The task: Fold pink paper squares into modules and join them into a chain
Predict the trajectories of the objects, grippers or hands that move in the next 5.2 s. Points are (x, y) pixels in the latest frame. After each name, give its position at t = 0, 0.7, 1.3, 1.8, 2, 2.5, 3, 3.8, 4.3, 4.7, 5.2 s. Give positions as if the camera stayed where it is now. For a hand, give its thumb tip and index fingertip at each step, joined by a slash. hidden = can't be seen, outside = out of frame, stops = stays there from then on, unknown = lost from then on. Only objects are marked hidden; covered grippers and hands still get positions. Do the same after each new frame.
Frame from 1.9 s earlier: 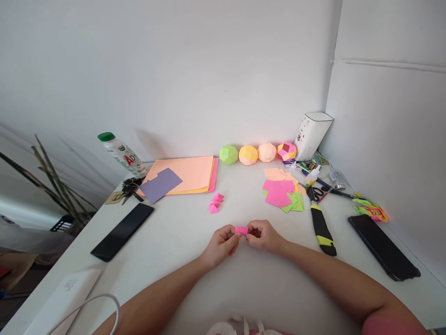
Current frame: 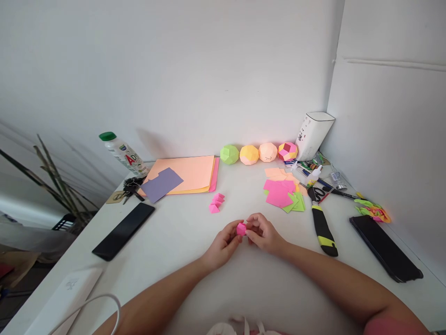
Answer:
left hand: (242, 236)/(245, 224) (242, 240)/(247, 228) (241, 237)/(245, 226) (244, 237)/(246, 230) (242, 231)/(240, 236) (240, 228)/(242, 230) (241, 232)/(246, 224) (242, 240)/(246, 223) (239, 234)/(242, 222) (238, 227)/(244, 223) (239, 230)/(246, 229)
right hand: (246, 233)/(248, 227) (249, 241)/(250, 241) (251, 238)/(251, 238) (246, 232)/(247, 238) (246, 233)/(251, 241) (246, 238)/(245, 240) (246, 235)/(246, 239) (247, 240)/(247, 240) (249, 237)/(244, 230) (247, 238)/(239, 232) (248, 235)/(240, 232)

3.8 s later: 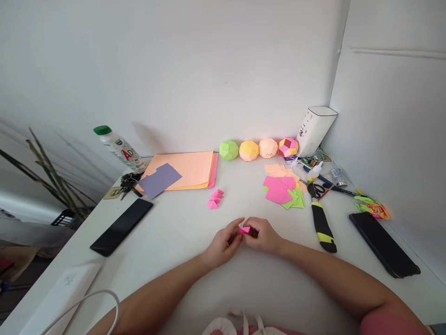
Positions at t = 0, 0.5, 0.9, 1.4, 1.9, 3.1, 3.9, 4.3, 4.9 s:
folded pink paper module: (245, 230) (240, 227) (239, 230) (239, 231) (242, 229) (244, 214) (211, 206) stops
left hand: (241, 237)/(246, 219) (238, 231)/(241, 219) (237, 224)/(243, 219) (238, 226)/(245, 225) (238, 226)/(244, 228) (246, 240)/(253, 243) (260, 282)/(269, 246) (257, 283)/(267, 251) (253, 274)/(265, 255)
right hand: (246, 236)/(247, 236) (248, 233)/(243, 227) (246, 235)/(238, 228) (247, 232)/(239, 228) (247, 226)/(246, 232) (251, 213)/(251, 216) (220, 207)/(218, 210) (240, 204)/(237, 203) (277, 199)/(274, 194)

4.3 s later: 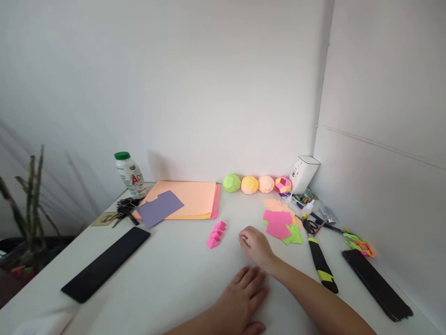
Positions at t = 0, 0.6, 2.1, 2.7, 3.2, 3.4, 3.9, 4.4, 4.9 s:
pink paper square: (277, 223) (276, 222) (255, 249) (250, 262) (248, 255) (248, 254) (248, 258) (249, 261) (250, 263)
left hand: (264, 332)/(271, 290) (258, 321)/(269, 296) (252, 265)/(259, 255) (244, 254)/(243, 262) (248, 262)/(250, 263) (248, 264)/(248, 264) (248, 265)/(248, 269) (249, 268)/(249, 274) (248, 271)/(249, 277)
right hand: (242, 237)/(239, 236) (275, 233)/(272, 228) (262, 243)/(260, 253) (253, 275)/(247, 265) (252, 260)/(251, 267) (252, 259)/(253, 267) (251, 260)/(251, 257) (252, 263)/(251, 261) (253, 264)/(251, 262)

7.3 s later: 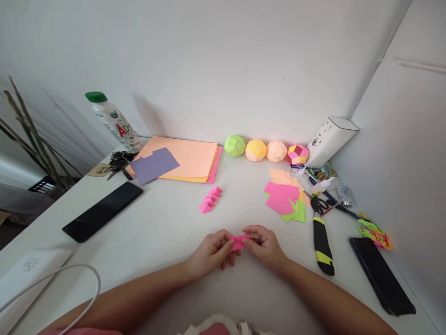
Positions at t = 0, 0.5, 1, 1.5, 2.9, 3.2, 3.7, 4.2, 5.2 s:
pink paper square: (240, 242) (239, 242) (240, 241) (241, 242) (243, 233) (241, 237) (241, 239) (240, 239) (236, 240)
left hand: (235, 239)/(234, 249) (239, 248)/(235, 257) (240, 247)/(234, 258) (238, 252)/(236, 256) (232, 230)/(228, 234) (237, 236)/(235, 238) (237, 238)/(235, 238) (237, 239)/(234, 237) (237, 232)/(236, 240)
right hand: (243, 240)/(241, 233) (244, 240)/(242, 234) (244, 241)/(242, 232) (243, 251)/(239, 230) (244, 238)/(246, 241) (244, 239)/(243, 245) (244, 239)/(241, 242) (244, 240)/(240, 241) (243, 248)/(242, 237)

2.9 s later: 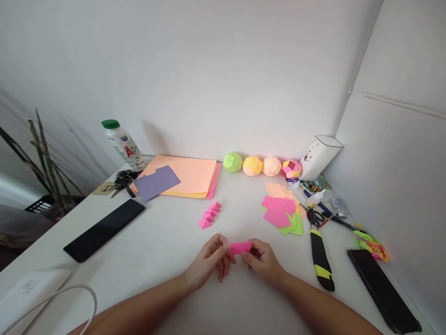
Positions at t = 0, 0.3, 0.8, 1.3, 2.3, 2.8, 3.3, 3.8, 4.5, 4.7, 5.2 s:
pink paper square: (240, 248) (239, 252) (239, 254) (238, 254) (234, 255) (233, 252) (237, 249) (236, 248) stops
left hand: (230, 244)/(226, 250) (235, 251)/(233, 253) (235, 252)/(233, 253) (235, 254)/(232, 252) (235, 246)/(234, 255) (235, 245)/(235, 253) (238, 253)/(238, 257) (240, 256)/(236, 259) (240, 255)/(236, 260) (239, 255)/(235, 261) (238, 251)/(232, 256)
right hand: (242, 253)/(244, 256) (242, 254)/(242, 260) (242, 254)/(239, 257) (243, 255)/(238, 256) (242, 264)/(240, 252) (238, 265)/(235, 264) (242, 253)/(241, 259) (242, 253)/(242, 257) (241, 252)/(242, 253) (241, 251)/(243, 249) (241, 249)/(241, 237)

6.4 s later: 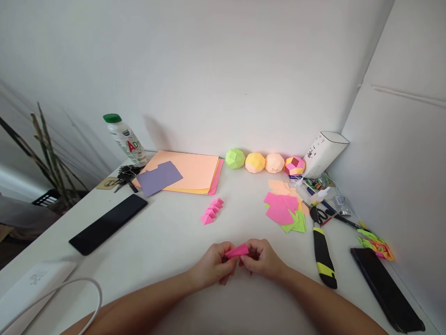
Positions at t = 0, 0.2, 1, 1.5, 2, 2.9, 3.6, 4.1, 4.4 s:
left hand: (238, 261)/(235, 262) (237, 264)/(234, 263) (235, 260)/(232, 260) (232, 267)/(235, 264) (235, 263)/(235, 260) (237, 245)/(233, 254) (240, 251)/(236, 253) (235, 247)/(234, 254) (242, 260)/(236, 254)
right hand: (241, 259)/(242, 258) (243, 263)/(244, 261) (246, 253)/(247, 248) (244, 261)/(244, 264) (248, 255)/(248, 256) (241, 256)/(245, 260) (244, 245)/(247, 259) (241, 252)/(247, 259) (239, 255)/(246, 265)

